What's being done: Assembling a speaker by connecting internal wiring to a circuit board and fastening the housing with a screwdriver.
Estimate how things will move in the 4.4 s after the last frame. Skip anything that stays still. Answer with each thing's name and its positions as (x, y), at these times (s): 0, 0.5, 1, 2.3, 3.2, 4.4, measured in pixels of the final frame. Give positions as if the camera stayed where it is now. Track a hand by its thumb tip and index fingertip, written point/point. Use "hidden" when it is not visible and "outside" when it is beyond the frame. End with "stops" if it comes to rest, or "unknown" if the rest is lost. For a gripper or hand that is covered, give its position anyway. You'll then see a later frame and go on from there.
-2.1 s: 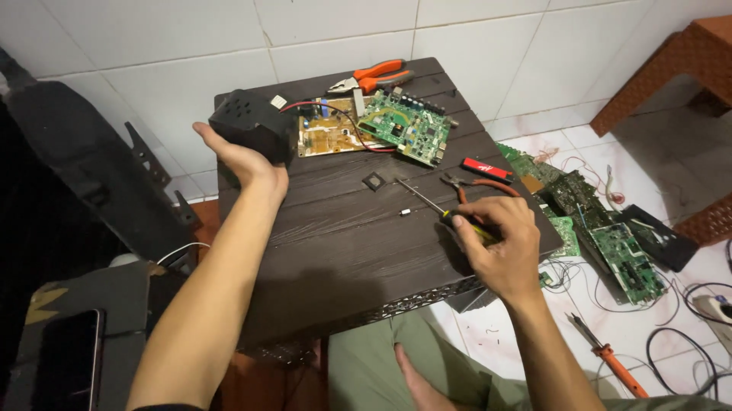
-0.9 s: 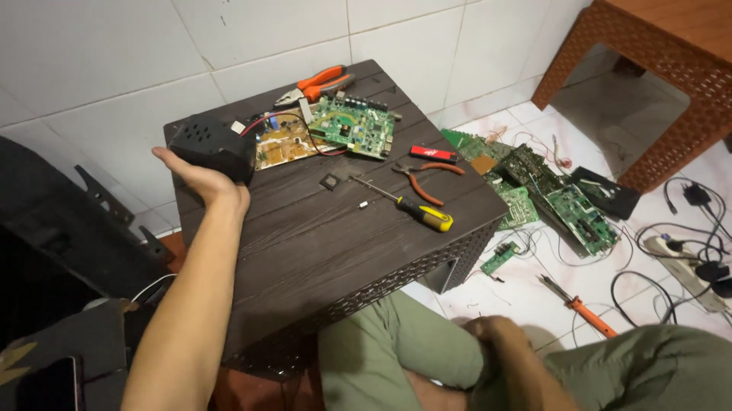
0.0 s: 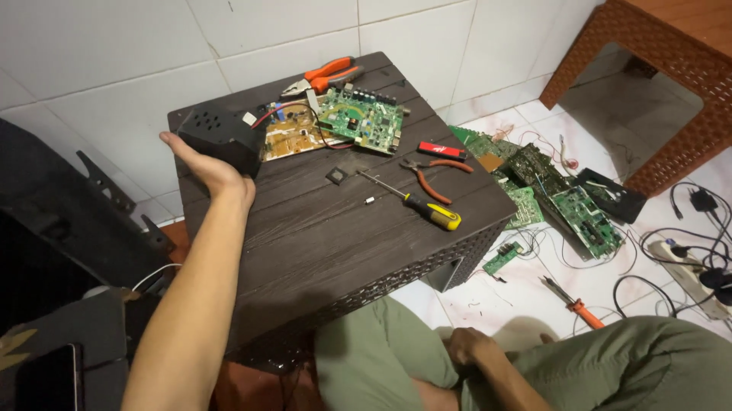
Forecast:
small black speaker with red wire: (222, 135) (219, 140) (220, 138) (215, 137) (193, 144) (177, 146)
yellow and black screwdriver: (419, 204) (419, 204) (420, 172) hidden (370, 153) (370, 153)
brown circuit board: (295, 129) (295, 129) (295, 129) (295, 129) (277, 129) (269, 112)
green circuit board with black ports: (363, 119) (363, 119) (363, 119) (363, 119) (363, 119) (325, 99)
small square black chip: (336, 176) (336, 176) (336, 176) (349, 148) (334, 212) (334, 212)
left hand: (160, 136)/(186, 116) (162, 129)/(190, 105) (161, 124)/(186, 105) (150, 118)/(174, 115) (131, 148)/(166, 129) (119, 155)/(152, 124)
right hand: (447, 351)/(454, 349) (443, 229)/(452, 208) (441, 182)/(445, 162) (350, 155)/(357, 143) (315, 151)/(299, 120) (299, 123)/(296, 100)

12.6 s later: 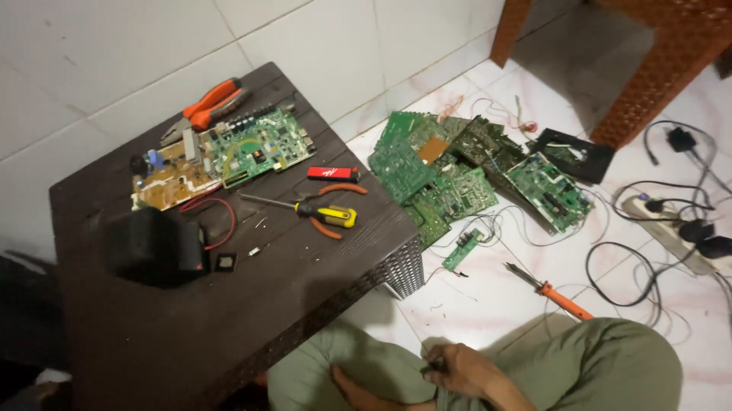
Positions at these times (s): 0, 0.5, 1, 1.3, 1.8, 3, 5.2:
small black speaker with red wire: (156, 244) (156, 244) (156, 244) (156, 244) (156, 244) (156, 244) (128, 266)
right hand: (426, 373)/(428, 358) (419, 360)/(425, 349) (462, 318)/(455, 306) (447, 281)/(437, 281) (448, 281)/(451, 283) (465, 314)/(462, 296) unknown

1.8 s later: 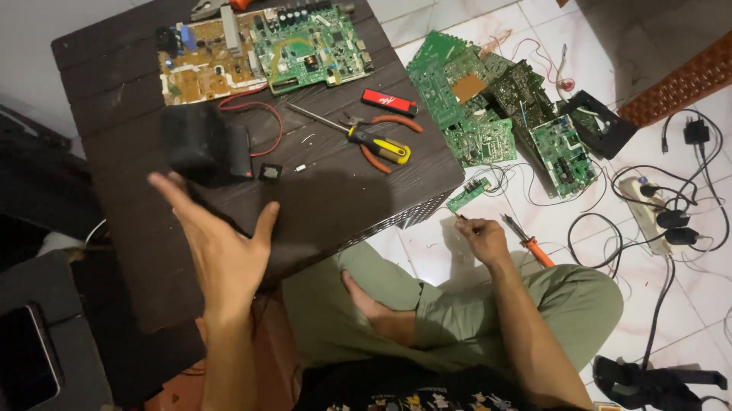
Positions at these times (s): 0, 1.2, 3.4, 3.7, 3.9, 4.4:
small black speaker with red wire: (204, 144) (204, 144) (217, 174) (230, 168) (207, 178) (143, 228)
left hand: (273, 202)/(152, 182) (326, 283)/(278, 274) (234, 204)/(193, 191) (240, 209)/(176, 202) (232, 207)/(149, 169) (162, 241)/(76, 239)
right hand: (456, 224)/(456, 226) (452, 252)/(452, 236) unknown

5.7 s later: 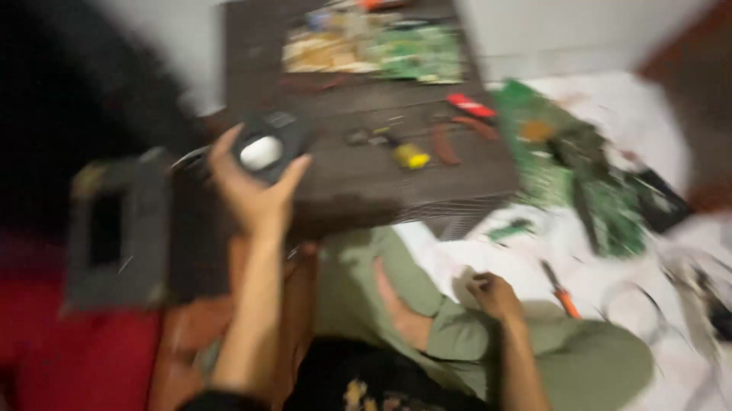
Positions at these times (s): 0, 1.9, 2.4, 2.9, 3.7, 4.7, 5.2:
small black speaker with red wire: (270, 145) hidden hidden (272, 158) (271, 177) (286, 188) (296, 178)
orange-handled paintbrush: hidden (485, 149) (470, 140) (641, 153) (345, 244) (368, 247) (324, 262)
right hand: (470, 286)/(476, 279) (478, 165)/(481, 161) (439, 144)/(440, 139) (670, 151)/(654, 149) (347, 264)/(332, 251) (375, 292)/(371, 265) (322, 266)/(309, 248)

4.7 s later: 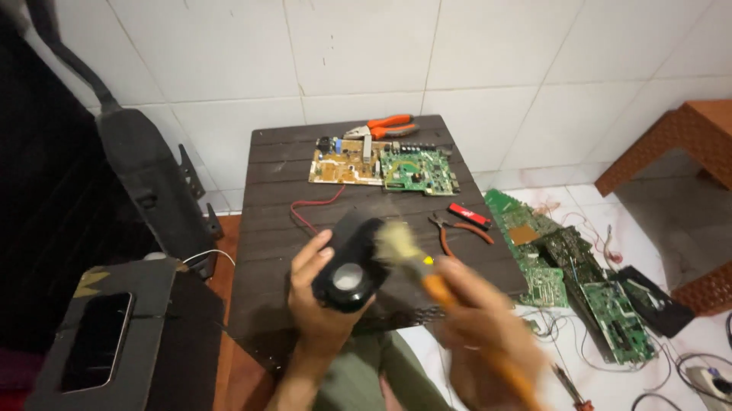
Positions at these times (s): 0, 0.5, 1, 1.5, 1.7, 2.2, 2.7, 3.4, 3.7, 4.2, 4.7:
small black speaker with red wire: (352, 263) (363, 254) (370, 259) (363, 254) (360, 259) (363, 265) (293, 252) (244, 255) (268, 260) (286, 279) (466, 385)
orange-handled paintbrush: (448, 299) (407, 317) (380, 351) (387, 347) (479, 322) (402, 299) (481, 274) (352, 283) stops
left hand: (370, 281)/(323, 258) (369, 274)/(334, 256) (369, 278)/(347, 261) (371, 286)/(335, 254) (372, 273)/(333, 251) (365, 281)/(329, 259) (306, 275)/(272, 242) (253, 277)/(237, 242) (268, 282)/(245, 244) (300, 304)/(262, 258) outside/(443, 351)
right hand: (457, 340)/(445, 321) (397, 325)/(389, 307) (399, 332)/(396, 324) (394, 356)/(382, 340) (449, 325)/(437, 313) (416, 347)/(407, 314) (473, 287)/(456, 281) (391, 273)/(355, 240) (376, 205)/(397, 227) (433, 175)/(441, 175) outside

